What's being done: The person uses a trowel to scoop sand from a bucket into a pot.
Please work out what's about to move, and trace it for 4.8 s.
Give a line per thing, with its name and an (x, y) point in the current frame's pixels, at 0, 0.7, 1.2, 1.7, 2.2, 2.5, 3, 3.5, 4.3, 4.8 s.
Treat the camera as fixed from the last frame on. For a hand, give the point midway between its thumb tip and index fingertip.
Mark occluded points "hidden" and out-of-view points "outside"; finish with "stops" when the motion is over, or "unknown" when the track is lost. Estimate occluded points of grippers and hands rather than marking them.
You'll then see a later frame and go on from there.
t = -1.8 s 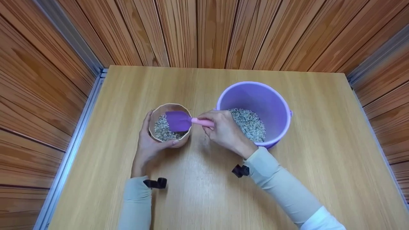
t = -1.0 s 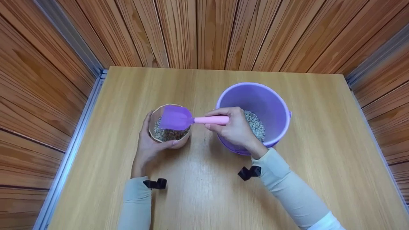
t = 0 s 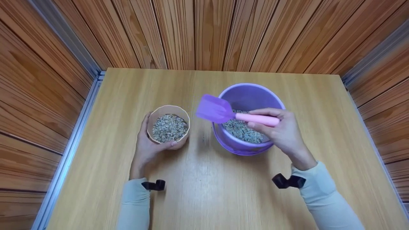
purple trowel with pink handle: (234, 116) (261, 114) (268, 117) stops
left hand: (165, 127) (165, 127) (164, 127) (164, 127) (165, 127) (165, 127) (163, 125) (181, 117) (227, 117) (230, 117)
right hand: (251, 120) (279, 120) (286, 121) (287, 122) (287, 122) (285, 120) (286, 121) (286, 121) (286, 122) (281, 122)

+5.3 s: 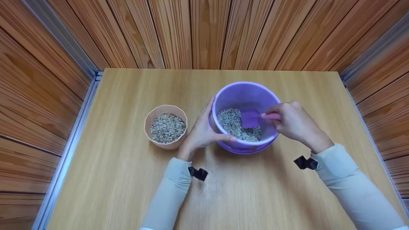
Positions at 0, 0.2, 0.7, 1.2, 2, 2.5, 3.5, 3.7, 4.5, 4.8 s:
purple trowel with pink handle: (259, 117) (257, 119) (256, 119) (253, 115) (248, 116) (246, 117) (243, 120) (243, 120) (246, 118) (249, 119)
right hand: (269, 118) (268, 122) (265, 120) (266, 116) (258, 116) (257, 117) (254, 120) (254, 118) (258, 117) (262, 118)

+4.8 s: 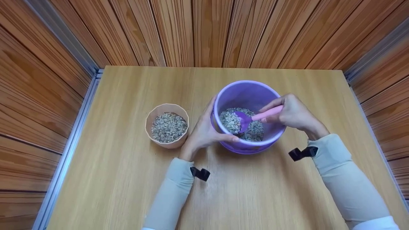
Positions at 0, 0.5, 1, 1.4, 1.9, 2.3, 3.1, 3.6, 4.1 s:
purple trowel with pink handle: (251, 119) (254, 114) (266, 112) (275, 111) (280, 110) (280, 110) (280, 110) (275, 109) (248, 110)
left hand: (230, 115) (230, 115) (230, 116) (229, 116) (229, 116) (221, 114) (166, 116) (164, 126) (165, 125)
right hand: (264, 118) (267, 115) (281, 115) (291, 115) (296, 115) (296, 115) (297, 115) (291, 113) (264, 113)

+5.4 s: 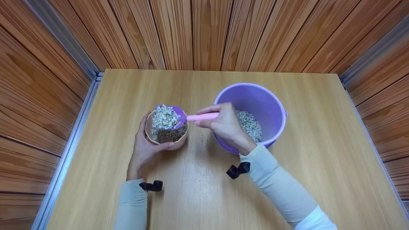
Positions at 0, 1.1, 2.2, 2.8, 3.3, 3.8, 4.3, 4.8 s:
purple trowel with pink handle: (186, 118) (177, 127) (184, 127) (185, 123) (187, 120) (190, 113) (195, 107) (206, 107)
right hand: (199, 119) (187, 126) (194, 127) (193, 124) (197, 123) (200, 114) (204, 111) (217, 111)

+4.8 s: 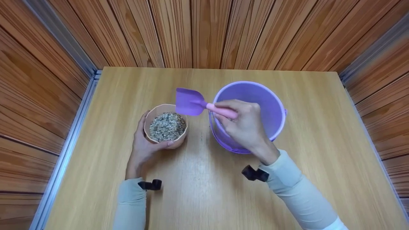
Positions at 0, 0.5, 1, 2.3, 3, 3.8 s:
purple trowel with pink handle: (206, 105) (237, 107) (282, 107) (316, 123) (305, 126) (301, 128)
right hand: (217, 110) (252, 115) (298, 117) (328, 129) (315, 132) (308, 134)

